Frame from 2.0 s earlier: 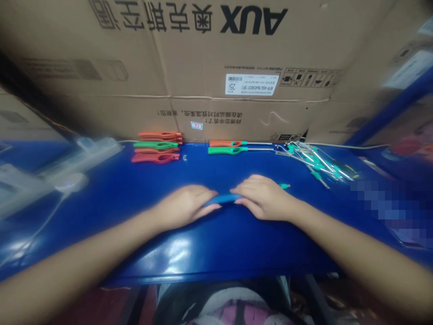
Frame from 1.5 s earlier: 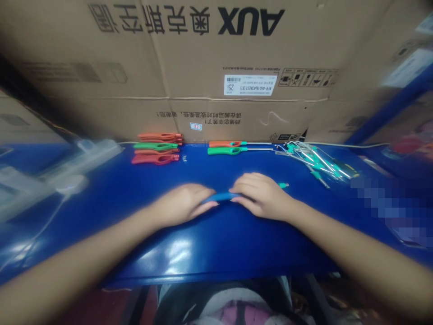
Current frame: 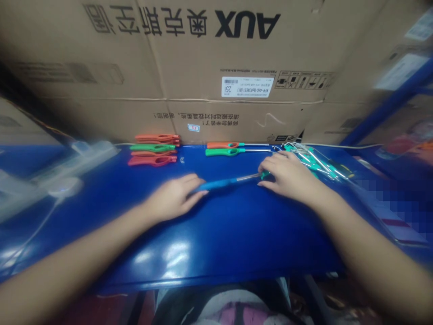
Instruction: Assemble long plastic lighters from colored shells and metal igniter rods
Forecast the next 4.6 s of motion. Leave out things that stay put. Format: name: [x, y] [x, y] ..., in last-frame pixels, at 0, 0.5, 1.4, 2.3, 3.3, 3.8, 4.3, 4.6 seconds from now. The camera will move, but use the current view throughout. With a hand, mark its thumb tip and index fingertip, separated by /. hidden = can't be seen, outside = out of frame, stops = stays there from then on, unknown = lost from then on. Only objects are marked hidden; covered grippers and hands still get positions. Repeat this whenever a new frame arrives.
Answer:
blue lighter shell: [212, 185] [221, 189] [216, 198] [223, 194] [224, 198] [226, 198] [227, 198] [221, 199]
metal igniter rod with teal collar: [249, 178] [247, 183] [242, 193] [252, 187] [271, 192] [274, 194] [274, 192] [280, 184]
black and yellow screwdriver: [343, 170] [343, 170] [343, 170] [343, 170] [335, 169] [337, 169] [280, 170] [208, 172]
left hand: [205, 193]/[206, 189] [210, 198]/[213, 192] [213, 206]/[208, 209] [210, 196]/[215, 189] [208, 205]/[214, 194] [208, 205]/[215, 194] [213, 207]/[218, 193] [215, 212]/[217, 195]
right hand: [263, 179]/[263, 176] [244, 190]/[238, 187] [239, 197]/[241, 197] [247, 191]/[252, 188] [327, 159]/[336, 155] [327, 164]/[332, 166] unknown

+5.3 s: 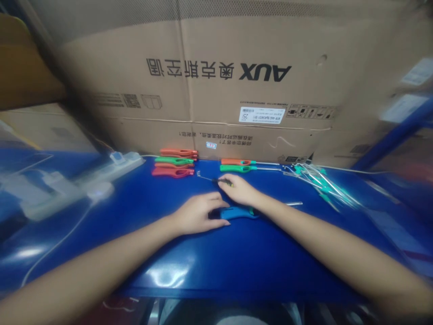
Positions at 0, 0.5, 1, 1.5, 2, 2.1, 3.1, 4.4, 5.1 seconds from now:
blue lighter shell: [234, 213] [245, 218] [247, 220] [247, 220] [247, 220] [248, 220] [248, 219] [244, 223] [244, 225]
metal igniter rod with teal collar: [293, 204] [304, 204] [304, 204] [303, 204] [304, 204] [304, 204] hidden [302, 203] [302, 203]
black and yellow screwdriver: [222, 181] [244, 180] [261, 188] [260, 190] [262, 190] [261, 192] [266, 193] [261, 195] [260, 197]
left hand: [228, 225]/[231, 209] [238, 234]/[239, 213] [234, 221]/[235, 201] [233, 218]/[234, 215] [233, 218]/[233, 219] [233, 219]/[233, 221] [234, 220]/[234, 222] [236, 238]/[244, 219] [236, 238]/[243, 220]
right hand: [218, 183]/[216, 184] [250, 175]/[248, 177] [265, 172]/[262, 181] [263, 174]/[260, 184] [266, 175]/[261, 185] [266, 177]/[261, 186] [270, 179]/[266, 186] [247, 212]/[261, 176] [248, 212]/[260, 180]

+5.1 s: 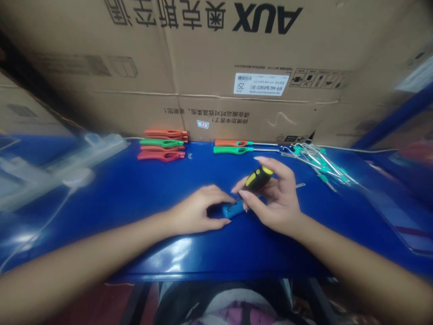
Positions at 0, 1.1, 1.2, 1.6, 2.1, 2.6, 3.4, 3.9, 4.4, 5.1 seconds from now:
blue lighter shell: [237, 209] [237, 209] [237, 209] [242, 207] [257, 203] [257, 203] [256, 203] stops
metal igniter rod with teal collar: [300, 185] [296, 187] [296, 187] [304, 187] hidden hidden [317, 179] [312, 181] [313, 180] [316, 179]
black and yellow screwdriver: [254, 181] [251, 184] [251, 184] [248, 179] [257, 172] [268, 178] [262, 180] [263, 182] [273, 184] [267, 181]
left hand: [230, 222]/[237, 204] [230, 222]/[237, 206] [230, 223]/[237, 206] [233, 223]/[240, 205] [248, 217]/[257, 201] stops
right hand: [242, 196]/[256, 161] [240, 200]/[251, 164] [238, 198]/[251, 162] [249, 191]/[247, 156] [255, 173]/[242, 158] [261, 179]/[255, 162] [262, 182]/[249, 163] [262, 185]/[251, 167] [260, 183]/[255, 172] [258, 184]/[253, 168]

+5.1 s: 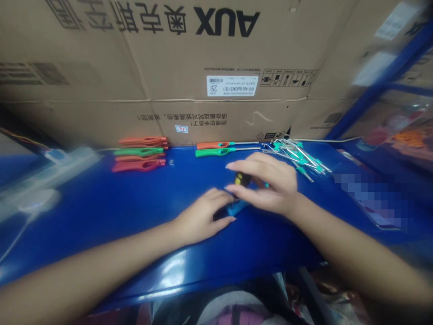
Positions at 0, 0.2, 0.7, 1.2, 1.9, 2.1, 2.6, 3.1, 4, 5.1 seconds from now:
right hand: [233, 186]/[227, 171] [245, 177]/[224, 168] [238, 179]/[226, 169] [234, 184]/[224, 170] [236, 186]/[226, 171] [247, 179]/[221, 169] [238, 191]/[224, 181] [236, 189]/[228, 175] [240, 184]/[229, 177] [231, 194]/[219, 185]

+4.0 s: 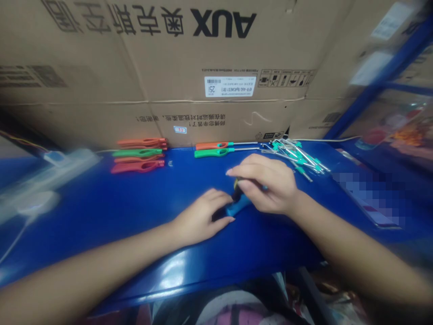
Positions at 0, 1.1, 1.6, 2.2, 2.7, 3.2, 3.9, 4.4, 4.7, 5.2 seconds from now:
blue lighter shell: [238, 205] [235, 208] [236, 205] [235, 206] [233, 207] [232, 204] [210, 159] [216, 143] stops
metal igniter rod with teal collar: hidden [292, 178] [287, 174] [287, 173] [286, 172] [276, 191] [247, 151] [245, 140] stops
black and yellow screwdriver: [238, 188] [241, 188] [237, 185] [244, 202] [243, 186] [273, 140] [280, 158] [275, 148] hidden hidden
left hand: [235, 219]/[239, 203] [232, 217]/[239, 204] [232, 216]/[237, 204] [231, 214]/[236, 205] [231, 215]/[234, 204] [218, 214]/[226, 197] [201, 164]/[201, 159] [205, 147]/[207, 143] stops
right hand: [238, 184]/[227, 177] [229, 194]/[217, 186] [235, 191]/[216, 174] [223, 208]/[221, 196] [226, 193]/[222, 179] [263, 137]/[266, 133] [276, 161]/[267, 156] [264, 166]/[260, 165] [258, 167]/[255, 169] [256, 170]/[252, 171]

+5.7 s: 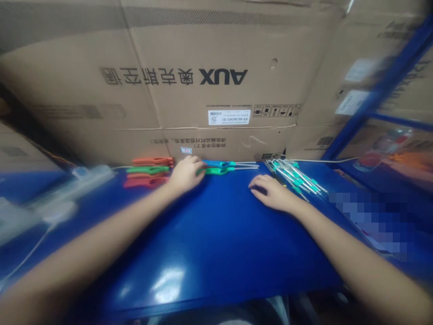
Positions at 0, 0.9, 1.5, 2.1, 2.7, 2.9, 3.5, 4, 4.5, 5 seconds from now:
green lighter shell half: [148, 169] [156, 170] [160, 169] [215, 211] [224, 200] [229, 197] [215, 208] stops
green lighter shell half: hidden hidden hidden [217, 215] [216, 209] [214, 207] [219, 231] [219, 223] stops
left hand: [203, 170]/[206, 167] [157, 174]/[155, 171] [160, 176]/[158, 179] [213, 220]/[215, 206] [207, 215]/[212, 200] [208, 214]/[211, 199] [211, 219]/[216, 205] [203, 221]/[217, 215] [205, 222]/[218, 212] [204, 222]/[216, 212]
right hand: [253, 191]/[248, 190] [251, 194]/[244, 189] [248, 195]/[241, 190] [231, 221]/[231, 217] [240, 194]/[241, 197] [245, 193]/[249, 200] [236, 219]/[233, 213] [235, 216]/[233, 214] stops

